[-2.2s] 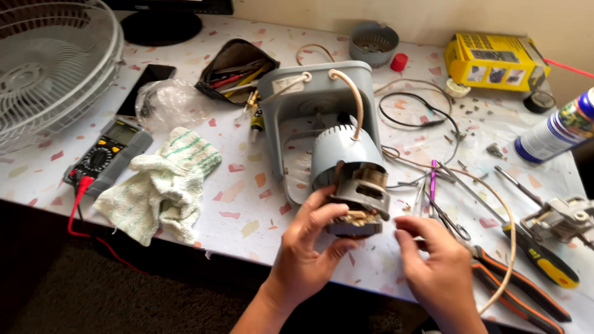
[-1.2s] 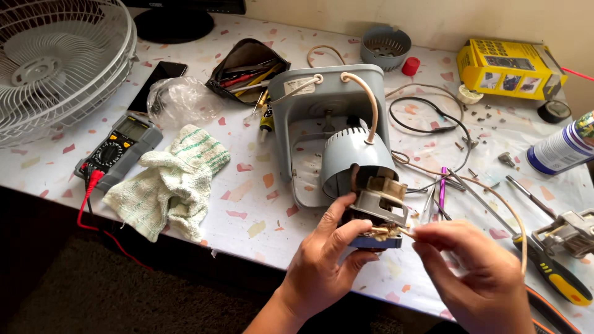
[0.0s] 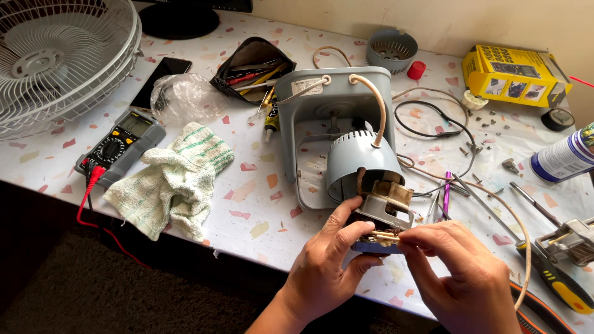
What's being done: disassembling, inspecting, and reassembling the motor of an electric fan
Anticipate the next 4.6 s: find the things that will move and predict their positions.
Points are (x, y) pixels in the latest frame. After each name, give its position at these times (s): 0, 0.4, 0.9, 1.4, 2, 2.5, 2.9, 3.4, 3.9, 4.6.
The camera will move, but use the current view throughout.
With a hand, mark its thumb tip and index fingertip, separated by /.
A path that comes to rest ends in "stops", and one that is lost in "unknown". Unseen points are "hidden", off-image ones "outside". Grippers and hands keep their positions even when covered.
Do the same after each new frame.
metal fan motor with beige gearbox: (384, 219) (383, 220) (381, 220) (382, 219) (382, 220) (384, 221) (388, 219) (391, 216) (390, 221) (393, 209)
grey vented dome-shaped motor housing: (363, 162) (363, 162) (363, 162) (363, 162) (363, 162) (369, 166) (375, 161) (381, 160) (381, 163) (382, 154)
left hand: (381, 259)/(368, 225) (381, 258)/(364, 223) (378, 259)/(365, 224) (379, 259)/(365, 227) (376, 259)/(367, 225) (381, 264)/(344, 205) (376, 250)/(353, 212) (375, 248)/(353, 192) (381, 249)/(361, 192) (385, 243)/(356, 183)
right hand: (407, 244)/(402, 240) (404, 245)/(398, 240) (388, 245)/(384, 240) (400, 247)/(394, 238) (408, 252)/(405, 237) (404, 237)/(409, 195) (411, 233)/(412, 208) (400, 243)/(415, 219) (405, 252)/(429, 187) (422, 227)/(429, 184)

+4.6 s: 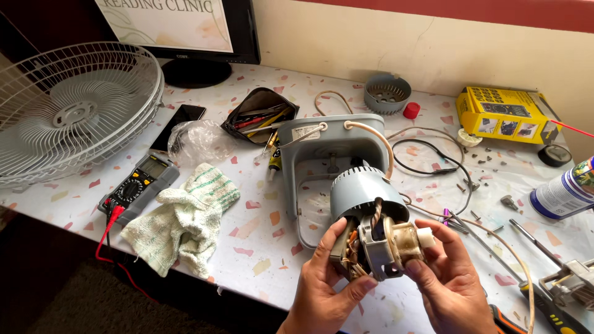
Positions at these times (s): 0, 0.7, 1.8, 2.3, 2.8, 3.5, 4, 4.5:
metal fan motor with beige gearbox: (382, 247) (380, 253) (386, 254) (384, 249) (388, 240) (387, 244) (391, 244) (372, 229)
grey vented dome-shaped motor housing: (367, 197) (361, 200) (356, 202) (349, 203) (339, 208) (341, 209) (342, 205) (346, 200)
left hand: (372, 282)/(346, 222) (374, 287)/(328, 224) (398, 282)/(336, 235) (390, 278)/(370, 249) (397, 267)/(364, 263) (384, 261)/(363, 273) (381, 238)/(375, 260) (337, 210)/(384, 242)
right hand: (412, 265)/(418, 222) (417, 273)/(421, 227) (426, 258)/(411, 225) (427, 254)/(419, 223) (436, 241)/(413, 238) (441, 241)/(421, 241) (435, 246)/(418, 222) (404, 210)/(393, 209)

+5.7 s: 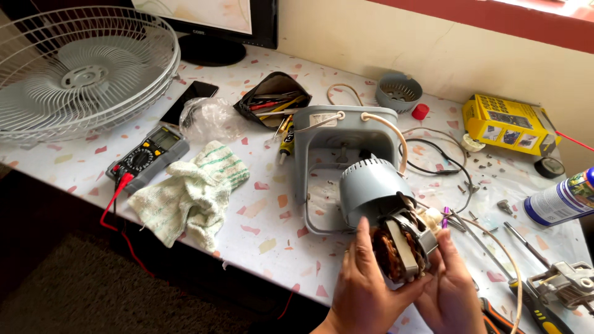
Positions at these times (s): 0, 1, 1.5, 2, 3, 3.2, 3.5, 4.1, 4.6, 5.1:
metal fan motor with beige gearbox: (406, 243) (406, 246) (404, 246) (393, 229) (394, 240) (393, 239) (390, 235) (404, 244) (397, 248) (391, 246)
grey vented dome-shaped motor housing: (374, 191) (366, 192) (364, 192) (368, 189) (367, 191) (369, 190) (369, 189) (368, 197) (366, 197) (359, 197)
left hand: (430, 272)/(361, 221) (425, 254)/(376, 229) (436, 250)/(379, 227) (404, 263)/(390, 228) (372, 259)/(400, 218) (376, 252)/(398, 217) (360, 245)/(379, 221) (408, 296)/(388, 233) (392, 294)/(360, 226) (364, 286)/(360, 257)
right hand: (445, 231)/(411, 220) (433, 229)/(408, 228) (432, 229)/(405, 219) (434, 229)/(419, 200) (417, 231)/(418, 208) (415, 232)/(417, 209) (416, 233)/(418, 205) (426, 243)/(428, 213) (421, 255)/(430, 220) (404, 256)/(426, 226)

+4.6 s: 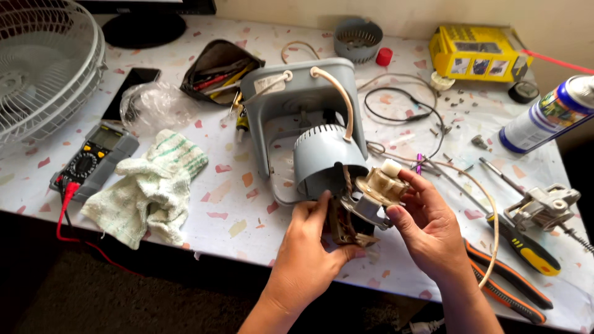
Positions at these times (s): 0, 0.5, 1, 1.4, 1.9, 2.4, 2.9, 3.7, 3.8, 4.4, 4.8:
metal fan motor with beige gearbox: (366, 206) (357, 206) (350, 204) stops
grey vented dome-shaped motor housing: (329, 160) (321, 159) stops
left hand: (365, 252)/(326, 191) (335, 251)/(327, 222) (322, 238)/(338, 228) (328, 238)/(346, 233) (330, 235)/(342, 233) (330, 238)/(339, 235) (331, 237)/(338, 239) (330, 235)/(338, 238) (332, 235)/(338, 237) (339, 238)/(345, 231) (343, 238)/(346, 233)
right hand: (389, 209)/(396, 171) (371, 213)/(390, 178) (376, 213)/(386, 191) (376, 220)/(385, 209) (354, 247)/(354, 242) (352, 244)/(358, 237) (358, 248)/(355, 239) (352, 244)/(351, 238) (353, 242)/(351, 236) (364, 241)/(366, 233) (367, 240)/(361, 236)

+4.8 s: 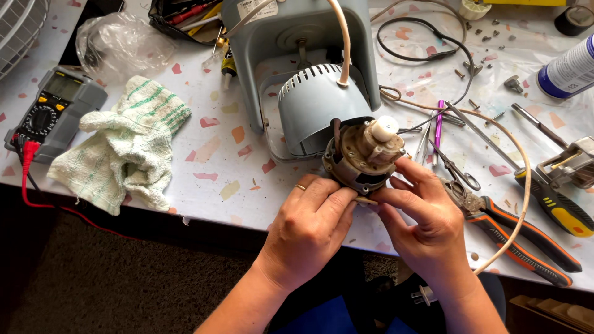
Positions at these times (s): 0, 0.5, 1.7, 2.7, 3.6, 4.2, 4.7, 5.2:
left hand: (353, 199)/(355, 193) (352, 195)/(356, 192) (338, 196)/(362, 187) (361, 200)/(361, 190) (362, 197)/(358, 187) (360, 199)/(356, 190) (361, 207)/(322, 169) (358, 201)/(327, 152)
right hand: (379, 200)/(372, 196) (383, 200)/(370, 194) (379, 198)/(371, 196) (381, 207)/(392, 184) (373, 203)/(400, 148) (380, 217)/(407, 175) (377, 208)/(414, 132) (372, 211)/(405, 141)

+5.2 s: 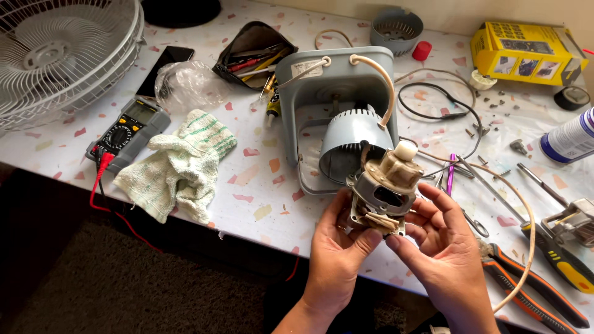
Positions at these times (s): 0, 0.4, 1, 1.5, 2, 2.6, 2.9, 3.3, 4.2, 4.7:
metal fan motor with beige gearbox: (385, 190) (378, 190) (373, 195) (371, 197) (374, 198) (375, 199) (374, 200) (374, 200) (373, 198) (379, 202)
left hand: (379, 230)/(354, 187) (365, 227)/(351, 180) (369, 219)/(352, 181) (370, 220)/(355, 181) (370, 225)/(362, 186) (374, 224)/(363, 186) (371, 225)/(358, 186) (359, 234)/(358, 186) (356, 213)/(361, 185) (358, 211)/(382, 200)
right hand: (390, 241)/(421, 184) (384, 241)/(410, 191) (397, 224)/(422, 183) (382, 226)/(395, 188) (383, 221)/(398, 185) (386, 223)/(397, 187) (377, 227)/(392, 190) (375, 226)/(391, 189) (372, 225)/(387, 190) (403, 213)/(429, 167)

